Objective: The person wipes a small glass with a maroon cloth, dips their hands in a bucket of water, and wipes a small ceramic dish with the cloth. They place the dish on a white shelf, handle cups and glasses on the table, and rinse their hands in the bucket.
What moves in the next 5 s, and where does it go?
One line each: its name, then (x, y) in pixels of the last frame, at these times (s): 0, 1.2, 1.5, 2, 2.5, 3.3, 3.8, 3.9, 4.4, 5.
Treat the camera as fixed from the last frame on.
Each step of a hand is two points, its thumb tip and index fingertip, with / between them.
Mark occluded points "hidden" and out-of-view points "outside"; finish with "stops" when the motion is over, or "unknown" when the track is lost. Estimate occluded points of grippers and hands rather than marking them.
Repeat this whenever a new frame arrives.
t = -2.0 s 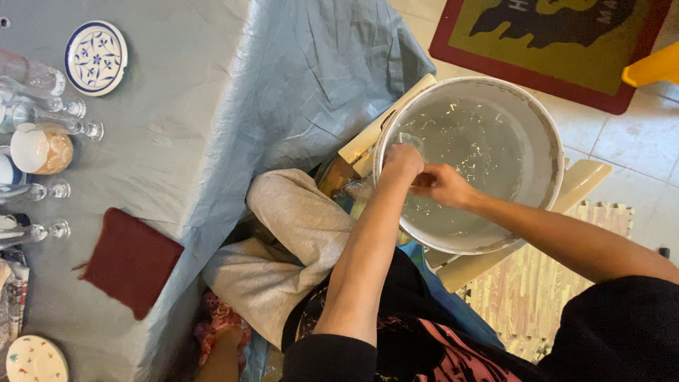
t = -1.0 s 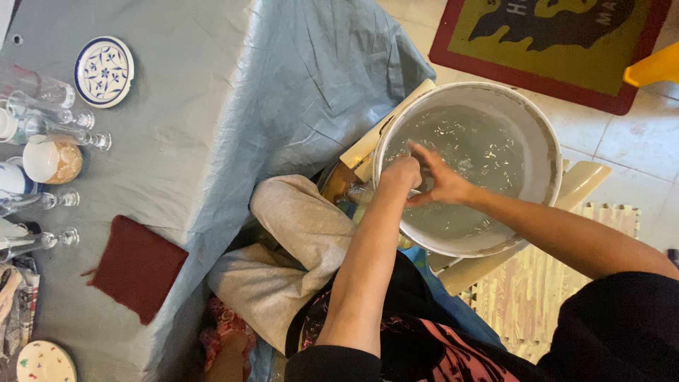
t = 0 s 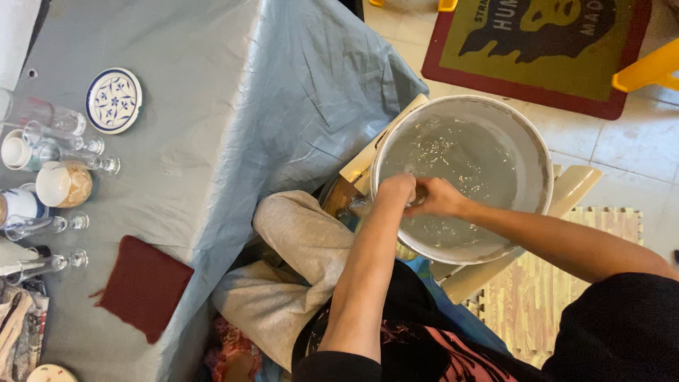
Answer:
pale green rectangular ceramic dish: (415, 193) (420, 195) (419, 192) (422, 175) (423, 172) (434, 169) (426, 170) (429, 172) (423, 174) (432, 164)
left hand: (405, 200)/(406, 194) (417, 198)/(418, 190) (417, 193)/(418, 186) (417, 186)/(415, 174) (416, 177)/(413, 170) (450, 188)/(426, 173) (441, 184)/(403, 138) (445, 187)/(406, 137) (444, 187)/(401, 151) (427, 184)/(424, 148)
right hand: (407, 216)/(408, 193) (423, 197)/(418, 191) (422, 194)/(418, 186) (425, 179)/(415, 166) (426, 151)/(423, 164) (437, 138)/(436, 153) (431, 147)/(425, 140) (426, 155)/(421, 142) (430, 167)/(425, 157) (435, 141)/(427, 152)

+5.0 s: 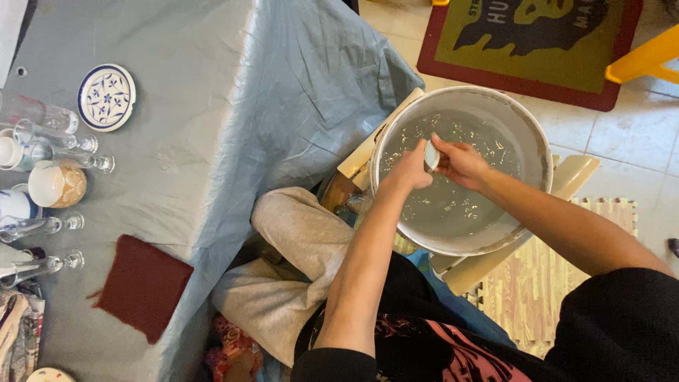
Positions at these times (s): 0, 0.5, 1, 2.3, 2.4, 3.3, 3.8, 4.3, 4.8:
pale green rectangular ceramic dish: (430, 158) (428, 152) (452, 151) (469, 151) (467, 151) (480, 140) stops
left hand: (425, 179)/(422, 142) (419, 173)/(417, 155) (436, 156)/(437, 146) (414, 186)/(422, 176) (414, 182)/(424, 174) (410, 185)/(419, 177) (407, 180)/(415, 174) (414, 180)/(418, 174) (413, 185)/(425, 176)
right hand: (433, 135)/(424, 147) (428, 147)/(430, 149) (453, 124)/(445, 135) (477, 141)/(484, 134) (480, 142)/(484, 135) (485, 133)/(498, 136) (489, 136)/(498, 137) (476, 140)/(488, 142) (491, 139)/(501, 141)

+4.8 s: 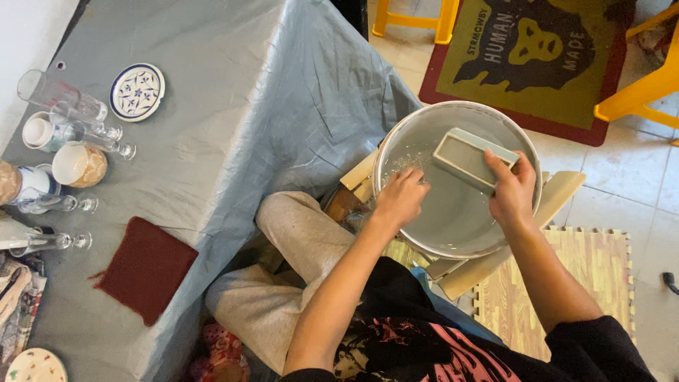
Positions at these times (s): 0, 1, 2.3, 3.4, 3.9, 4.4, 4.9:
pale green rectangular ceramic dish: (474, 160) (448, 117) (184, 249) (189, 231) (213, 224) (202, 221) (205, 233)
maroon cloth: (147, 270) (147, 270) (170, 274) (183, 258) (179, 257) stops
left hand: (413, 200)/(424, 191) (298, 176)/(292, 164) (137, 254)/(134, 257) (180, 239)/(183, 233) (162, 256)/(165, 252) (156, 265)/(162, 260) (162, 260)/(168, 256)
right hand: (487, 157)/(496, 160) (470, 130)/(473, 115) (233, 258)/(184, 213) (236, 252)/(185, 206) (251, 234)/(211, 204) (234, 227)/(202, 206) (245, 236)/(203, 215)

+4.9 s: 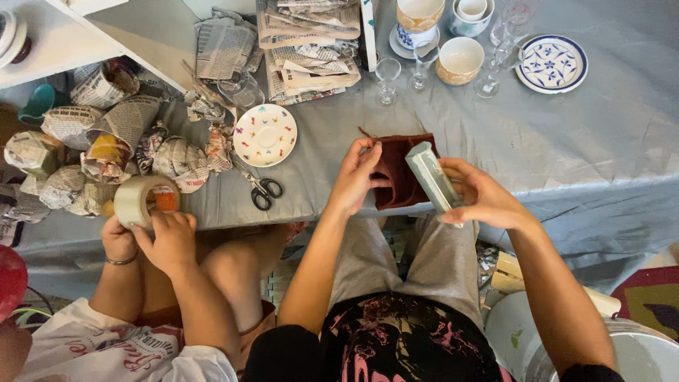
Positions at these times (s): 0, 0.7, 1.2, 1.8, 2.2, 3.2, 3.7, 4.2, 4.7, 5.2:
pale green rectangular ceramic dish: (436, 185) (614, 172) outside (537, 216) (394, 171) (399, 160) (399, 160) (396, 171) (399, 172) (402, 172)
maroon cloth: (402, 171) (393, 170) (439, 55) (421, 173) (423, 174) (425, 157) (407, 145) (407, 150) stops
left hand: (377, 148)/(379, 148) (300, 146)/(300, 137) (277, 97)/(277, 84) (355, 240)/(358, 237) (370, 248)/(364, 242) (420, 216)/(403, 168) (389, 202)/(371, 178) (371, 152)/(363, 148) (386, 186)/(385, 178) (386, 197)/(383, 183)
right hand: (446, 218)/(434, 163) (609, 232)/(557, 132) (651, 95)/(634, 28) (541, 262)/(536, 191) (402, 208)/(410, 147) (470, 208)/(473, 195) (400, 213)/(409, 168) (405, 211)/(414, 183) (418, 208)/(416, 177) (418, 205)/(410, 179)

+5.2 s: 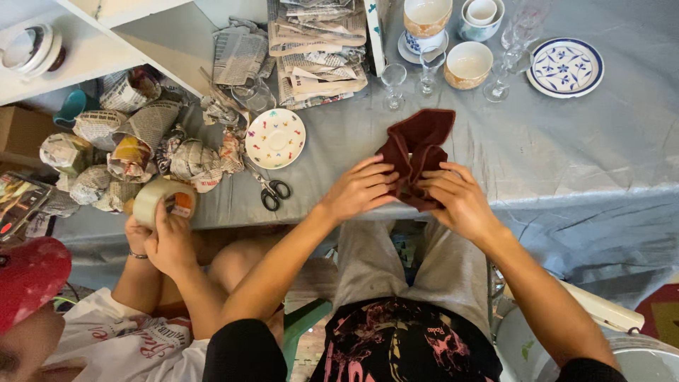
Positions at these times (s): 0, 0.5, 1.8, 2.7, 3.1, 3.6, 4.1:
pale green rectangular ceramic dish: (410, 176) (410, 171) (414, 168) (412, 169) (409, 163) (408, 168) (399, 193)
maroon cloth: (414, 157) (415, 154) (414, 151) (416, 148) (409, 150) (407, 159) (401, 177)
left hand: (394, 201)/(391, 186) (399, 180)/(405, 168) (391, 199)/(393, 184) (407, 182)/(397, 165) (380, 138)/(377, 121) (401, 157)/(398, 145) (376, 186)/(390, 177)
right hand: (426, 209)/(418, 183) (421, 198)/(426, 178) (424, 195)/(426, 164) (430, 188)/(424, 171) (411, 188)/(425, 151) (412, 199)/(414, 127) (396, 209)/(415, 177)

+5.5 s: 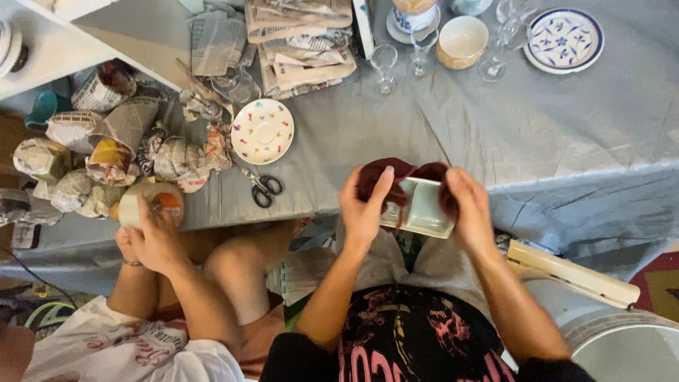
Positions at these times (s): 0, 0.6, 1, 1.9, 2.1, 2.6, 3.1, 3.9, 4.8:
pale green rectangular ceramic dish: (417, 207) (416, 190) (419, 184) (411, 207) (408, 211) (411, 216) (412, 210) (413, 207) (403, 190)
maroon cloth: (405, 180) (418, 184) (426, 192) (421, 201) (422, 202) (423, 204) (420, 199) (416, 197) (410, 188)
left hand: (384, 171)/(385, 169) (365, 193)/(404, 171) (368, 175)/(414, 166) (373, 173)/(430, 178) (373, 177)/(423, 179) (378, 177)/(422, 183) (381, 177)/(428, 179) (370, 178)/(429, 176) (368, 174)/(424, 165)
right hand: (452, 174)/(444, 185) (456, 205)/(445, 204) (415, 244)/(425, 223) (426, 259)/(404, 238) (426, 259)/(415, 231) (426, 270)/(418, 250) (414, 260)/(404, 237) (393, 261)/(402, 206) (398, 271)/(406, 231)

